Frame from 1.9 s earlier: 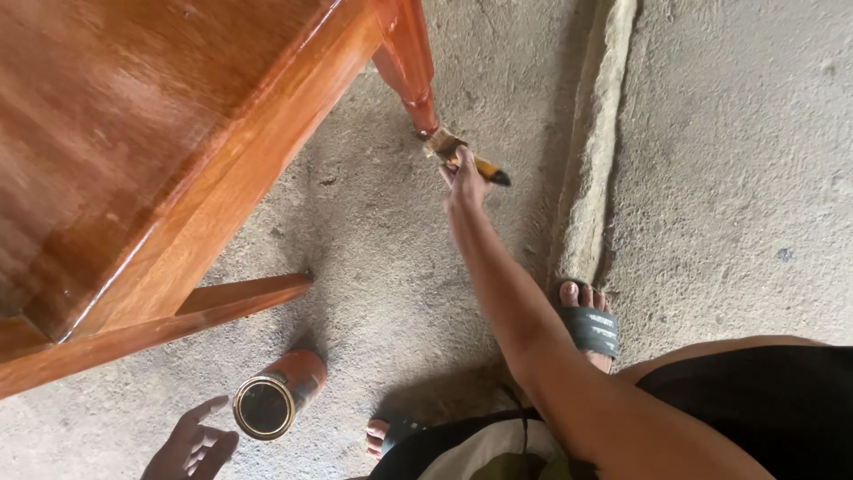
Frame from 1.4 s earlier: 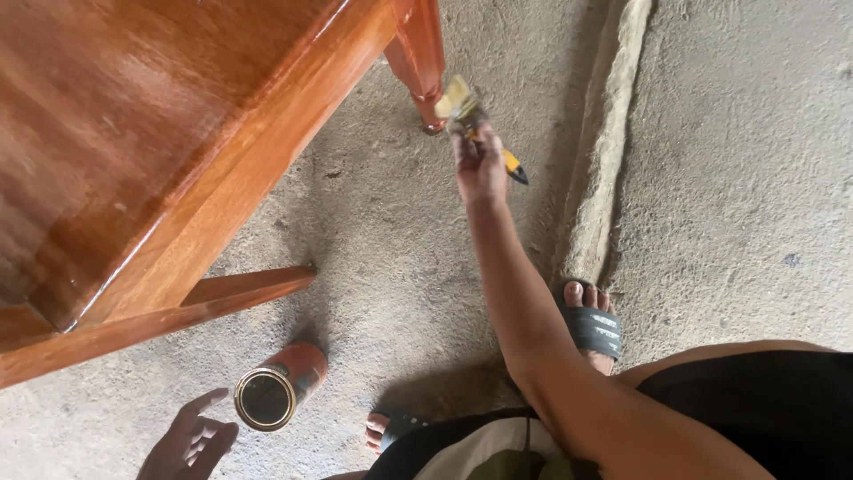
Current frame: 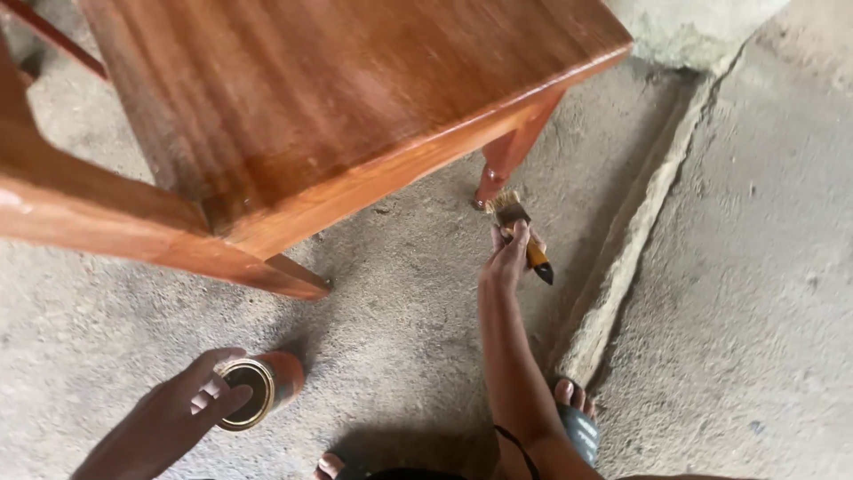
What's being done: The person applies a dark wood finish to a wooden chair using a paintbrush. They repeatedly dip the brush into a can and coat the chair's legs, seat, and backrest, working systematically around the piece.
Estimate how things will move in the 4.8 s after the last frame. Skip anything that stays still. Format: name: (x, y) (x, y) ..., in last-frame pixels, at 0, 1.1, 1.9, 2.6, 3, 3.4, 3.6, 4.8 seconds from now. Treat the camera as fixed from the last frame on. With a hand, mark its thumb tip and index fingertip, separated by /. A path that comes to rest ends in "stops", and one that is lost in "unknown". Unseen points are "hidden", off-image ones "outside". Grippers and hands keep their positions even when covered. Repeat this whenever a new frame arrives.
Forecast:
yellow-handled paintbrush: (521, 235) (542, 200) (500, 213) (486, 185) (592, 190) (446, 249) (555, 170) (513, 227)
left hand: (249, 388)/(242, 355) (241, 391)/(233, 359) (231, 377)/(221, 352) (229, 382)/(224, 357) (224, 383)/(216, 357) (229, 374)/(223, 351) (219, 376)/(211, 352) (226, 384)/(218, 359)
right hand: (525, 218)/(528, 223) (525, 196)/(543, 192) (504, 206)/(500, 204) (500, 174)/(490, 164) (591, 185)/(586, 179) (419, 243)/(428, 228) (538, 162)/(544, 157) (509, 206)/(526, 211)

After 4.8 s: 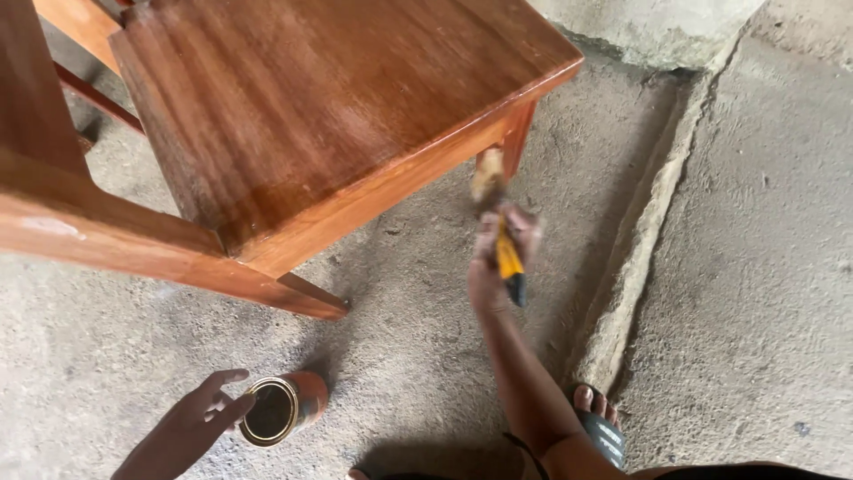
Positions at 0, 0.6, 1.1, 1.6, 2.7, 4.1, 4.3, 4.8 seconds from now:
yellow-handled paintbrush: (501, 228) (534, 184) (544, 188) (309, 128) (215, 130) (216, 12) (210, 27) (347, 129)
left hand: (251, 399)/(243, 377) (251, 399)/(245, 379) (249, 392)/(244, 371) (135, 345)/(104, 328) (51, 367)/(59, 372) (53, 365)/(60, 365) (59, 361)/(67, 365) (94, 397)/(56, 400)
right hand: (495, 208)/(512, 211) (528, 185)/(539, 185) (549, 171)/(549, 166) (294, 125)/(301, 103) (232, 181)/(231, 168) (217, 43)/(228, 38) (206, 45)/(213, 47) (332, 155)/(325, 147)

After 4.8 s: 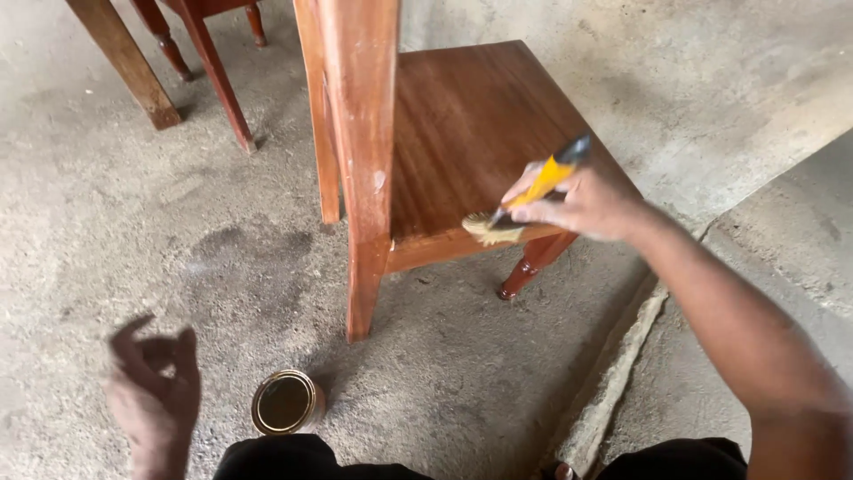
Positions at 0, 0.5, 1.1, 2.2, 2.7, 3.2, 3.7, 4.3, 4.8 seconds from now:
yellow-handled paintbrush: (530, 195) (447, 99) (551, 127) (562, 145) (487, 103) (581, 148) (470, 75) (453, 177) (495, 252)
left hand: (185, 334)/(151, 325) (276, 447)/(268, 416) (255, 397)/(251, 367) (271, 298)/(252, 277) (266, 297)/(253, 283) (261, 293)/(258, 277) (248, 296)/(245, 282) (270, 298)/(268, 285) (227, 299)/(225, 289)
right hand: (512, 207)/(506, 201) (441, 123)/(440, 118) (528, 155)/(523, 147) (539, 162)/(536, 161) (480, 118)/(478, 105) (557, 161)/(555, 159) (456, 90)/(460, 84) (438, 199)/(439, 191) (439, 258)/(443, 247)

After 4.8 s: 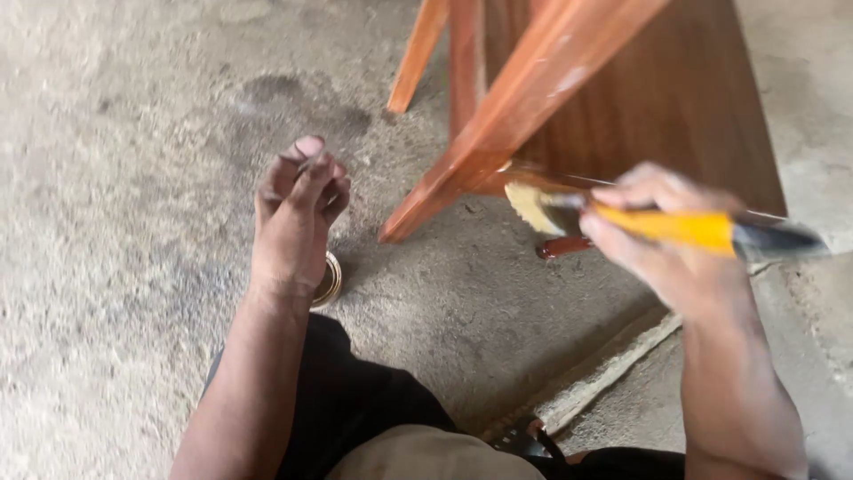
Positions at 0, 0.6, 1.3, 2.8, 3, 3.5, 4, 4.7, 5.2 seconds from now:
yellow-handled paintbrush: (653, 224) (426, 260) (469, 254) (731, 279) (692, 311) (592, 237) (578, 230) (653, 294) (737, 366)
wooden chair: (580, 93) (580, 93) (580, 93) (617, 135) (632, 145) (575, 121) (541, 121) (588, 117) (677, 135)
left hand: (325, 162)/(321, 150) (299, 155)/(301, 152) (361, 156)/(354, 146) (567, 173)/(535, 162) (593, 192)/(551, 187) (489, 113)/(496, 80) (519, 76)/(519, 71) (419, 111)/(429, 130) (400, 162)/(388, 109)
right hand: (579, 207)/(588, 196) (421, 257)/(417, 248) (468, 247)/(464, 231) (745, 277)/(731, 268) (715, 302)/(702, 294) (573, 236)/(578, 224) (574, 229)/(577, 221) (562, 270)/(573, 261) (733, 328)/(746, 337)

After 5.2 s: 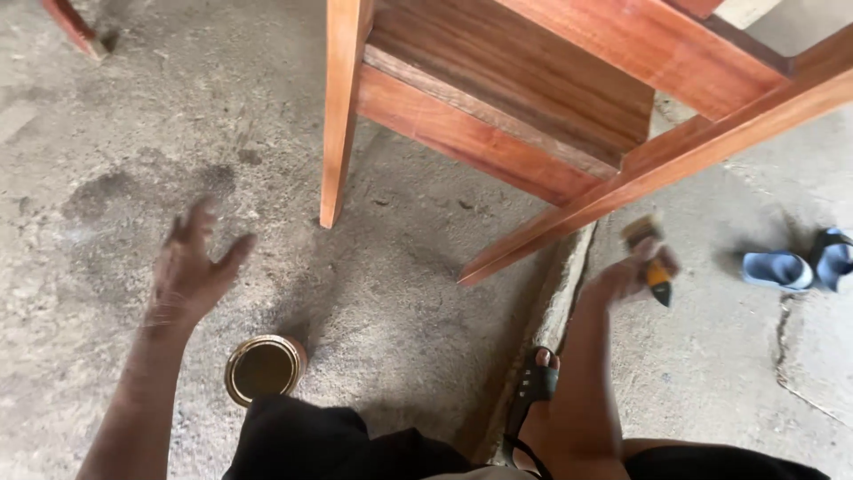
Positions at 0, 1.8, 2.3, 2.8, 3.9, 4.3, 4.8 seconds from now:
yellow-handled paintbrush: (650, 259) (650, 220) (577, 247) (614, 241) (526, 308) (493, 285) (518, 354)
open can of wood finish: (265, 369) (265, 369) (265, 369) (263, 341) (456, 295) (451, 316) (448, 309)
right hand: (634, 229)/(645, 230) (668, 207)/(640, 207) (577, 233)/(566, 235) (626, 224)/(615, 228) (496, 317)/(512, 298) (479, 300)/(476, 272) (505, 367)/(492, 343)

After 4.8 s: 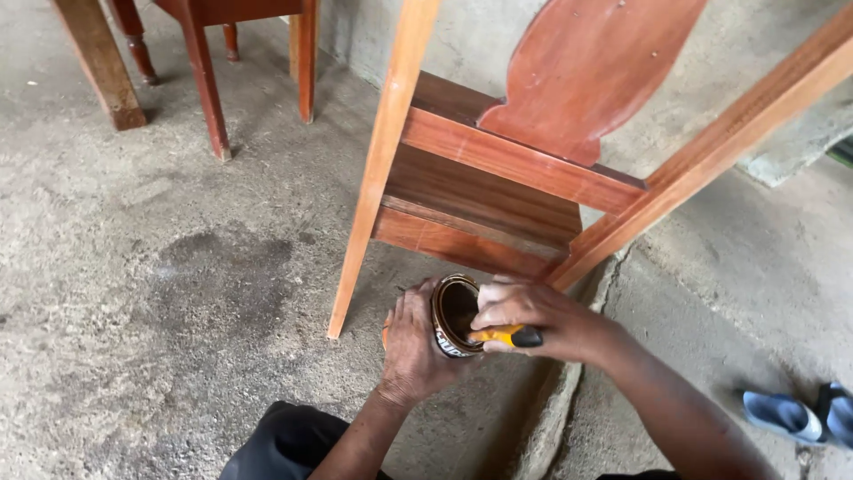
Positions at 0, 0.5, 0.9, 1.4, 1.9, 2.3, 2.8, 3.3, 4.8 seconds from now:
yellow-handled paintbrush: (496, 335) (494, 286) (527, 277) (524, 227) (502, 208) (506, 206) (616, 266) (589, 249) (462, 191)
open can of wood finish: (445, 320) (456, 315) (443, 300) (356, 265) (358, 253) (362, 253) (374, 251) (387, 254) (347, 240)
left hand: (486, 357)/(436, 274) (489, 342)/(437, 274) (465, 326)/(426, 264) (306, 270)/(303, 253) (330, 257)/(315, 241) (397, 278)/(314, 236) (395, 282)/(305, 243) (402, 284)/(311, 244) (350, 271)/(248, 243)
right hand: (485, 344)/(476, 325) (474, 295)/(492, 290) (501, 278)/(514, 287) (518, 220)/(524, 217) (485, 205)/(505, 199) (483, 202)/(505, 195) (613, 243)/(620, 252) (574, 234)/(587, 238) (444, 181)/(467, 177)

